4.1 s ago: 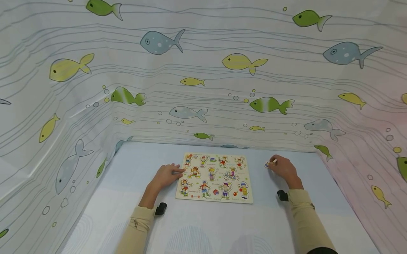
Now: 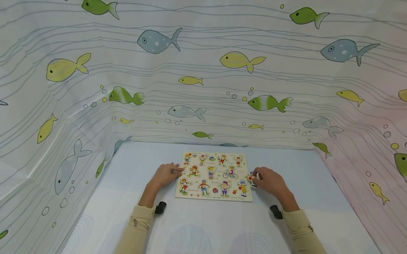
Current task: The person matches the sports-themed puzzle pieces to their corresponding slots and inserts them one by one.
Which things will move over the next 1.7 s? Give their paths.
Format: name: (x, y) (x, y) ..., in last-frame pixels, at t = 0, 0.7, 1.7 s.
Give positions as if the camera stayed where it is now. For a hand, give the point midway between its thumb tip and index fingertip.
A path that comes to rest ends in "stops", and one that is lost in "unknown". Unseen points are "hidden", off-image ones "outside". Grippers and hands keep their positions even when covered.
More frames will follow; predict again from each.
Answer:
small wooden puzzle piece with a child athlete figure: (252, 179) (244, 188) (243, 189)
right hand: (250, 180) (243, 187) (240, 190)

